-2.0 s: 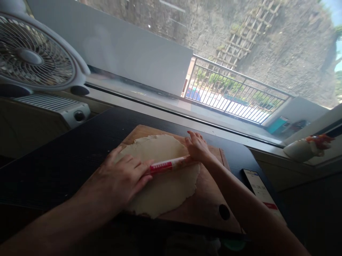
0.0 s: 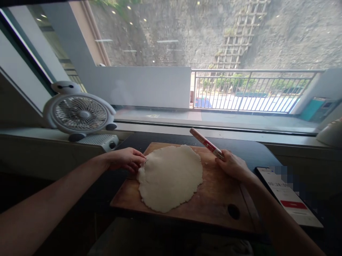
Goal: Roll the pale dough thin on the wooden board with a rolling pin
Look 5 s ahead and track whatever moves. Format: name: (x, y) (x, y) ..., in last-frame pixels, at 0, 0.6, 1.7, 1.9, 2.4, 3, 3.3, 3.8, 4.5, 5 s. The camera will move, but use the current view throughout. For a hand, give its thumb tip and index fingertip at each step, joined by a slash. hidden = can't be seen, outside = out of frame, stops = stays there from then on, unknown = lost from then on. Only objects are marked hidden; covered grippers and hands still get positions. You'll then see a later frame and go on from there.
wooden rolling pin with red and white label: (211, 146) (209, 146) (170, 158) (169, 158) (167, 156) (168, 158) (175, 164) (180, 170) (172, 162) (175, 160)
left hand: (148, 161)/(146, 163) (148, 173)/(150, 160) (160, 162)/(164, 155) (161, 162)/(163, 152) (159, 161)/(162, 153) (161, 161)/(162, 158) (165, 166)/(168, 160) (167, 176)/(174, 168) (163, 163)/(167, 156) (170, 158)/(171, 157)
right hand: (217, 158)/(217, 153) (217, 159)/(218, 153) (183, 145)/(183, 146) (180, 144)/(178, 146) (177, 140)/(175, 141) (179, 140)/(179, 138) (197, 154)/(196, 146) (209, 161)/(206, 152) (191, 150)/(191, 147) (193, 145)/(195, 141)

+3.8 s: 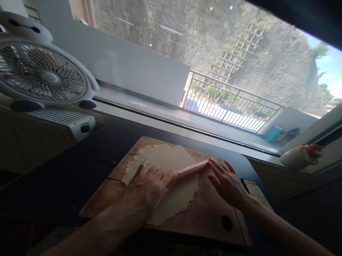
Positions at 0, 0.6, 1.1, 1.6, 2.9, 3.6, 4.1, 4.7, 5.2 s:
wooden rolling pin with red and white label: (177, 174) (168, 163) (171, 162) (168, 159) (165, 159) (161, 169) (187, 154) (212, 154) (205, 155)
flat sheet of pale dough: (161, 182) (161, 182) (161, 182) (161, 182) (161, 182) (161, 182) (161, 182) (158, 176) (160, 181)
left hand: (164, 180)/(173, 171) (160, 164)/(164, 157) (169, 159)/(168, 157) (171, 164)/(173, 156) (182, 168)/(184, 160) (181, 176)/(185, 167) (156, 130)/(156, 131) (178, 151)/(168, 153) (151, 155)/(144, 156)
right hand: (209, 168)/(204, 158) (191, 154)/(189, 150) (193, 149)/(193, 145) (194, 151)/(194, 147) (192, 152)/(192, 147) (192, 160)/(191, 149) (207, 169)/(204, 166) (223, 170)/(222, 167) (219, 169)/(216, 166)

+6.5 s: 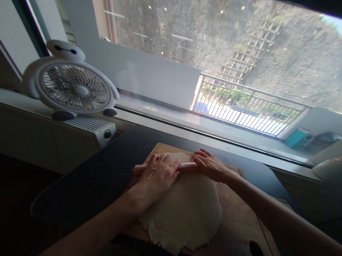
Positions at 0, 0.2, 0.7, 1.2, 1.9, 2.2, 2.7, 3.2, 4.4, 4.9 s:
wooden rolling pin with red and white label: (174, 168) (171, 166) (173, 165) (173, 169) (180, 183) (180, 183) (181, 184) (183, 181) (227, 166) (226, 165)
left hand: (179, 170)/(179, 161) (179, 164)/(176, 161) (181, 165)/(177, 163) (185, 169)/(181, 167) (191, 189)/(192, 180) (193, 182)/(190, 178) (195, 179)/(189, 177) (197, 180)/(195, 172) (201, 167)/(199, 162) (206, 164)/(202, 161)
right hand: (193, 157)/(188, 156) (187, 148)/(184, 146) (188, 147)/(186, 143) (194, 150)/(191, 145) (205, 160)/(204, 152) (207, 165)/(208, 156) (210, 171)/(210, 163) (212, 175)/(215, 166) (237, 180)/(236, 177) (236, 179)/(235, 177)

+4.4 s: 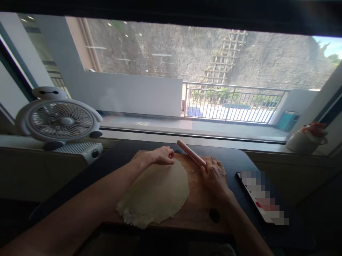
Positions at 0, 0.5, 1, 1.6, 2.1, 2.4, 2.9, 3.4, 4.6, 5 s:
wooden rolling pin with red and white label: (196, 157) (195, 157) (194, 156) (160, 169) (157, 171) (156, 174) (157, 175) (156, 176) (154, 176) (152, 178)
flat sheet of pale dough: (156, 191) (154, 188) (160, 181) (159, 184) stops
left hand: (173, 163)/(173, 160) (175, 159)/(173, 158) (156, 160)/(153, 159) (153, 171)/(155, 166) (146, 180)/(151, 168) (138, 184)/(148, 172) (140, 187)/(149, 175) (140, 186)/(146, 174) (137, 187)/(144, 175) (134, 190)/(140, 177)
right hand: (204, 167)/(205, 165) (203, 166)/(204, 165) (203, 166)/(204, 165) (176, 152)/(176, 153) (176, 153)/(176, 151) (179, 161)/(176, 157) (177, 150)/(178, 145) (175, 148)/(177, 142) (168, 149)/(168, 145) (165, 147)/(167, 144)

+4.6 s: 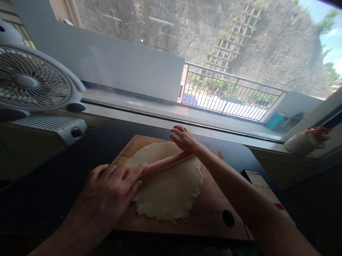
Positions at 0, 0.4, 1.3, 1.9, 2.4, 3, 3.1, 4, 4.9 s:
wooden rolling pin with red and white label: (156, 168) (154, 169) (156, 179) (160, 185) (162, 181) (184, 142) (205, 144) (206, 145) (148, 147)
flat sheet of pale dough: (165, 179) (165, 179) (165, 179) (165, 179) (165, 179) (165, 179) (163, 177) hidden (159, 185)
left hand: (137, 181)/(146, 166) (132, 186)/(141, 169) (129, 189)/(143, 173) (134, 195)/(148, 177) (139, 187)/(151, 172) (168, 140)/(168, 129) (165, 139)/(161, 133) unknown
right hand: (173, 137)/(173, 132) (170, 134)/(171, 131) (187, 157)/(185, 149) (197, 173)/(195, 159) (194, 171)/(192, 156) (207, 158)/(206, 152) (214, 157)/(214, 153) (216, 156)/(217, 154) (164, 136)/(164, 136)

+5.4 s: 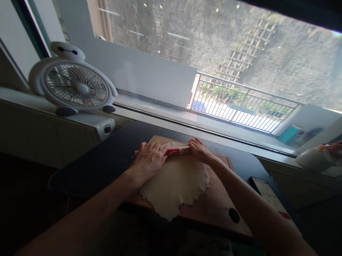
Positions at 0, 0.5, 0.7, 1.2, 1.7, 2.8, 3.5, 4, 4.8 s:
wooden rolling pin with red and white label: (168, 151) (176, 156) (176, 163) (176, 168) (165, 167) (165, 167) (165, 178) (170, 172) (219, 152)
left hand: (165, 156)/(168, 149) (175, 159)/(180, 154) (172, 165)/(180, 159) (172, 168)/(177, 161) (161, 171)/(164, 162) (170, 171)/(174, 162) (171, 180)/(182, 172) (170, 175)/(180, 169) (179, 142)/(171, 143)
right hand: (191, 147)/(188, 145) (197, 141)/(195, 136) (197, 154)/(195, 149) (197, 157)/(195, 152) (190, 143)/(188, 141) (196, 148)/(194, 142) (192, 163)/(191, 154) (195, 172)/(193, 159) (226, 165)/(226, 159)

